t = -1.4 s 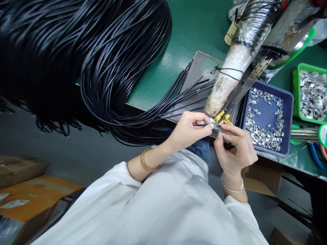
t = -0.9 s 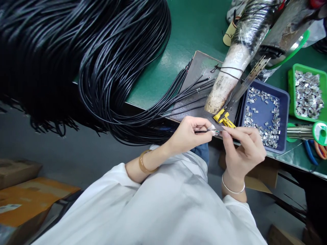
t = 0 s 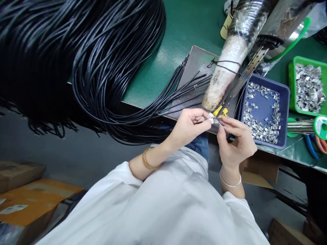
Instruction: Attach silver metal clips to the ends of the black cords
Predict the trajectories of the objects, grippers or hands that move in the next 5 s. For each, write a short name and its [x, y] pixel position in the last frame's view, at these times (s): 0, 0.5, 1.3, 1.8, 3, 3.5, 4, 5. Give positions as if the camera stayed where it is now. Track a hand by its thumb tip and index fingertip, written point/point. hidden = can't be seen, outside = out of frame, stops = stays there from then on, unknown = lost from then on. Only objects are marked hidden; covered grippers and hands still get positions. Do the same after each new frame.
black cord: [203, 120] [202, 118] [202, 126] [202, 124] [202, 122] [201, 123] [200, 141] hidden
black cord: [176, 111] [176, 111] [176, 111] [176, 111] [176, 111] [176, 111] [176, 111] [198, 128]
thin silver solder wire: [220, 124] [219, 128] [214, 130] [219, 126] [218, 125] [216, 128] [265, 125] [238, 127]
silver metal clip: [216, 121] [214, 121] [218, 126] [216, 123] [216, 119] [216, 122] [213, 145] hidden
left hand: [215, 122]/[213, 124] [214, 122]/[214, 123] [213, 131]/[209, 131] [214, 124]/[211, 127] [214, 122]/[210, 124] [213, 123]/[209, 125] [206, 143]/[206, 144] [211, 130]/[211, 130]
right hand: [219, 127]/[222, 128] [217, 129]/[220, 133] [215, 132]/[213, 126] [218, 129]/[219, 131] [216, 129]/[219, 131] [214, 131]/[217, 133] [231, 129]/[236, 129] [239, 128]/[247, 133]

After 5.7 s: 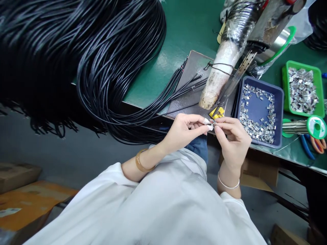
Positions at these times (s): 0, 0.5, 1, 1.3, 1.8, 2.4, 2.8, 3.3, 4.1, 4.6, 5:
black cord: [201, 123] [202, 127] [199, 129] [198, 130] [198, 126] [198, 123] [199, 123] [199, 122] [200, 117] [199, 115] [199, 118]
silver metal clip: [214, 122] [214, 126] [210, 128] [210, 132] [212, 129] [211, 128] [212, 126] [215, 126] [214, 119] stops
left hand: [215, 129]/[210, 129] [216, 134]/[207, 142] [213, 138]/[206, 141] [211, 139]/[206, 144] [211, 132]/[213, 132] [210, 128]/[207, 128] [210, 127]/[205, 129] [210, 127]/[205, 129] [211, 120]/[212, 120] [211, 120]/[211, 121] [211, 121]/[211, 122]
right hand: [216, 128]/[215, 125] [214, 130]/[214, 128] [214, 134]/[210, 132] [211, 134]/[211, 133] [220, 129]/[220, 126] [214, 133]/[215, 133] [214, 133]/[215, 133] [218, 132]/[220, 133] [215, 126]/[216, 127] [213, 127]/[214, 127] [214, 125]/[215, 124]

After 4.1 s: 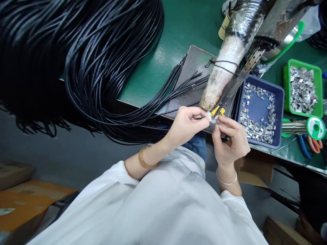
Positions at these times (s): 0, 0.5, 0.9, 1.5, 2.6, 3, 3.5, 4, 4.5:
black cord: [200, 118] [200, 116] [199, 120] [200, 120] [199, 123] [198, 123] [198, 125] [197, 126] [199, 130]
thin silver solder wire: hidden [216, 125] [216, 122] [217, 124] [216, 121] [215, 120] [219, 124] [212, 132] [213, 128]
left hand: [212, 121]/[213, 120] [212, 121]/[212, 122] [212, 121]/[211, 123] [211, 123]/[209, 123] [213, 123]/[211, 126] [213, 122]/[211, 125] [212, 126]/[211, 127] [208, 128]/[209, 133] [209, 131]/[214, 129]
right hand: [215, 127]/[217, 128] [213, 128]/[215, 129] [215, 126]/[216, 126] [215, 128]/[217, 129] [216, 125]/[218, 125] [215, 122]/[215, 122] [216, 126]/[219, 127] [211, 132]/[214, 129] [238, 131]/[242, 125]

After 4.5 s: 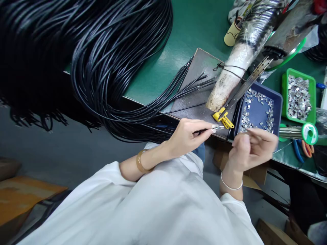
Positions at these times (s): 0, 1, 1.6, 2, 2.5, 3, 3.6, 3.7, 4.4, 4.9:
black cord: [203, 131] [204, 121] [204, 121] [192, 147] hidden hidden hidden hidden hidden hidden
black cord: [188, 107] [188, 107] [188, 107] [188, 107] [196, 105] [202, 135] [205, 126] [205, 127] [206, 129] [203, 128]
thin silver solder wire: [217, 129] [219, 122] [219, 123] [242, 120] [262, 118] [268, 119] hidden hidden hidden hidden
silver metal clip: [220, 127] [220, 120] [219, 121] [201, 150] hidden hidden hidden hidden hidden hidden
silver metal clip: hidden hidden hidden hidden [252, 122] [267, 131] [219, 125] [217, 127] [218, 133] [215, 129]
left hand: [213, 132]/[218, 130] [218, 123]/[217, 123] [217, 124]/[212, 126] [195, 150]/[197, 152] [195, 107]/[197, 107] [210, 143]/[215, 138] [220, 132]/[213, 132] [222, 134]/[213, 136] [218, 137]/[214, 137] [215, 132]/[214, 132]
right hand: [241, 133]/[246, 128] [218, 125]/[221, 127] [218, 126]/[220, 128] unknown

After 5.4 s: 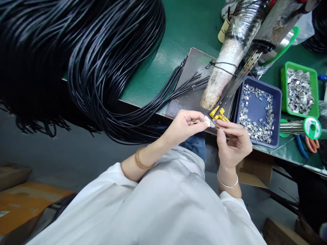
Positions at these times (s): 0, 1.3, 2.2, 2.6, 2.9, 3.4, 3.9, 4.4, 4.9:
left hand: [212, 128]/[210, 128] [211, 129]/[206, 131] [211, 130]/[206, 131] [215, 126]/[210, 128] [213, 123]/[211, 127] [213, 120]/[215, 122] [212, 122]/[214, 123] [212, 125]/[211, 126] [213, 119]/[210, 125]
right hand: [218, 130]/[221, 131] [218, 130]/[220, 133] [218, 131]/[221, 133] [216, 129]/[219, 131] [214, 128]/[216, 131] [215, 125]/[217, 125] [215, 123]/[217, 125] [214, 127]/[217, 129] [214, 124]/[215, 125]

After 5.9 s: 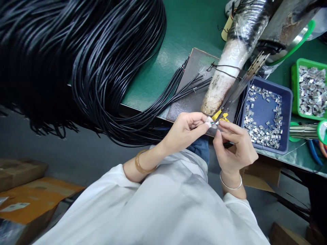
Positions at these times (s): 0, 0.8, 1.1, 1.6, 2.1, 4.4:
black cord: [201, 124] [201, 125] [201, 126] [201, 131] [197, 133] [193, 152]
thin silver solder wire: [218, 128] [220, 127] [218, 130] [212, 135] [212, 135] hidden
silver metal clip: [215, 125] [216, 125] [215, 126] [217, 128] [216, 130] [200, 157]
left hand: [214, 125]/[213, 129] [213, 124]/[211, 130] [212, 126]/[209, 132] [211, 133]/[214, 140] [205, 135]/[210, 132] [192, 156]/[195, 161]
right hand: [216, 132]/[220, 136] [217, 131]/[220, 135] [215, 132]/[218, 137] [215, 136]/[218, 135] [211, 138]/[212, 137] unknown

